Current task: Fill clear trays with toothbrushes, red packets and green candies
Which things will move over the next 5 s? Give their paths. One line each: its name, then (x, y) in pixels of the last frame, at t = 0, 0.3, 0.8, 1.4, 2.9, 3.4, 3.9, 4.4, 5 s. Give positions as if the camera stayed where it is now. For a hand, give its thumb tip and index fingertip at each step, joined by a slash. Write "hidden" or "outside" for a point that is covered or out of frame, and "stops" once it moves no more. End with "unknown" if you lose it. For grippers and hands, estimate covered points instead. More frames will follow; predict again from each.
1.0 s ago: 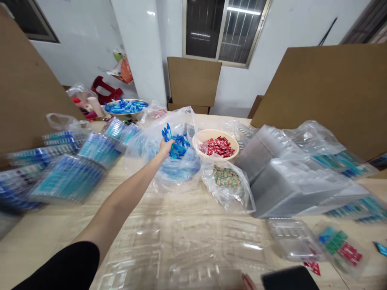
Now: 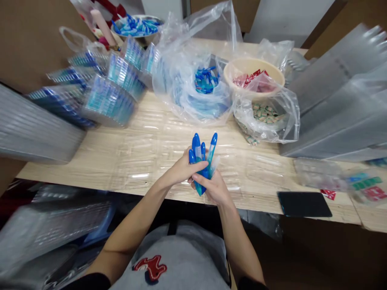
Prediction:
bunch of blue and teal toothbrushes: (202, 164) (207, 163) (215, 160) (223, 165) (225, 183) (223, 182) (199, 183) (201, 150) (209, 149)
blue and teal toothbrush: hidden hidden hidden (209, 173) (186, 180) (187, 184) (167, 188) (183, 157) (180, 161)
blue and teal toothbrush: hidden hidden hidden hidden (242, 174) (238, 172) (214, 187) (207, 197) (207, 197)
left hand: (208, 164)/(205, 151) (210, 167)/(200, 134) (214, 147)/(212, 149) (220, 169)/(220, 166) (174, 173)/(180, 159) (170, 175)/(181, 168) (153, 181)/(156, 181) (178, 154)/(176, 156) (166, 156)/(168, 155)
right hand: (191, 174)/(190, 171) (194, 176)/(195, 165) (203, 168)/(205, 163) (210, 174)/(206, 170) (197, 200)/(201, 190) (200, 201)/(201, 192) (179, 202)/(185, 191) (190, 164)/(196, 158) (193, 166)/(198, 157)

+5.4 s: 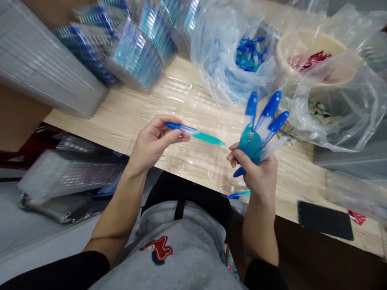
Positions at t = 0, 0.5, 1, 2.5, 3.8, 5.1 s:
bunch of blue and teal toothbrushes: (257, 139) (267, 160) (298, 178) (270, 191) (223, 169) (236, 180)
blue and teal toothbrush: (197, 134) (198, 147) stops
blue and teal toothbrush: (242, 195) (242, 195) (256, 198) (246, 170) stops
left hand: (183, 133)/(179, 125) (188, 146)/(190, 143) (234, 195)/(234, 182) (249, 174)/(253, 163) (136, 144)/(149, 135) (182, 168)/(188, 153)
right hand: (235, 149)/(234, 149) (250, 164)/(249, 166) (284, 179)/(279, 178) (262, 195)/(252, 195) (198, 172)/(202, 165) (207, 178)/(213, 171)

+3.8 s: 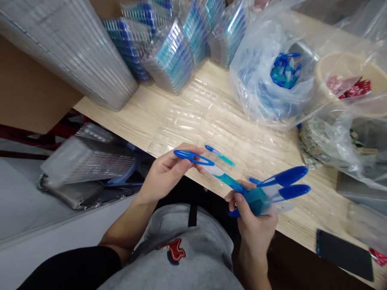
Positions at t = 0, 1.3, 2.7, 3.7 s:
bunch of blue and teal toothbrushes: (266, 196) (282, 212) (287, 222) (253, 203)
small blue cap: (193, 157) hidden (274, 124) (274, 124)
left hand: (189, 160)/(201, 152) (226, 190)/(234, 175) (278, 211)/(275, 198) (167, 135)/(176, 129)
right hand: (234, 192)/(239, 185) (246, 203)/(253, 195) (283, 224)/(263, 217) (239, 202)/(236, 195)

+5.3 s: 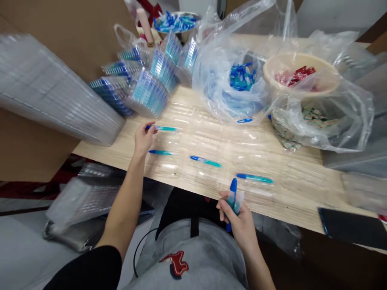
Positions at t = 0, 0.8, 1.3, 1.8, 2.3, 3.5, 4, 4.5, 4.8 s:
bunch of blue and teal toothbrushes: (233, 203) (229, 193) (207, 188) (157, 187) hidden hidden hidden hidden hidden
blue and teal toothbrush: hidden hidden hidden hidden (167, 191) (184, 106) stops
blue and teal toothbrush: hidden hidden hidden hidden (182, 206) (224, 182) (220, 167) (228, 171) (235, 171)
right hand: (221, 199)/(218, 194) (221, 185)/(216, 183) (197, 188)/(199, 185) (152, 192)/(150, 186) (164, 209)/(162, 207) (217, 174)/(210, 174) (226, 164)/(223, 159) (233, 172)/(234, 172) (236, 169)/(237, 171)

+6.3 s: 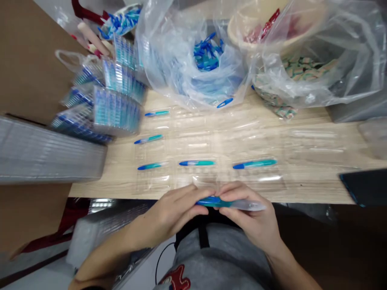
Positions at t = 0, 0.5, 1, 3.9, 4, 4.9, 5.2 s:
blue and teal toothbrush: (227, 203) (185, 107) (183, 114) (195, 107) stops
blue and teal toothbrush: hidden hidden hidden (200, 6) (212, 12) (265, 102) (269, 107)
blue and teal toothbrush: hidden hidden hidden (217, 2) (233, 5) (287, 98) (287, 103)
left hand: (204, 210)/(219, 191) (181, 109)/(183, 108) (182, 111)/(187, 113) outside outside (261, 86)/(262, 73) (267, 86)/(263, 86)
right hand: (219, 208)/(220, 202) (213, 176)/(211, 158) (223, 175)/(219, 164) unknown

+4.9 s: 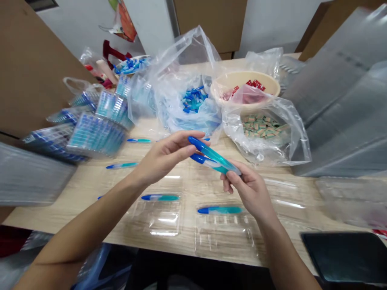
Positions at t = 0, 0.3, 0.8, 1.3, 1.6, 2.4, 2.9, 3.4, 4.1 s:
blue and teal toothbrush: (214, 156) (216, 161) (201, 146) (213, 170) stops
blue and teal toothbrush: (213, 164) (216, 168) (239, 156) (245, 150) (244, 151) (212, 147) (213, 144) stops
left hand: (198, 149)/(206, 135) (201, 150)/(206, 146) (191, 154)/(189, 153) (202, 174)/(203, 172) (200, 169)/(202, 171) (204, 151)/(205, 154) (204, 145)/(205, 143) (202, 142)/(202, 141) (196, 105)/(198, 107)
right hand: (225, 171)/(218, 165) (231, 173)/(225, 169) (251, 161)/(251, 149) (260, 158)/(254, 152) (257, 159)/(253, 154) (230, 166)/(231, 157) (229, 168)/(229, 157) (214, 173)/(218, 161) (216, 172)/(220, 162)

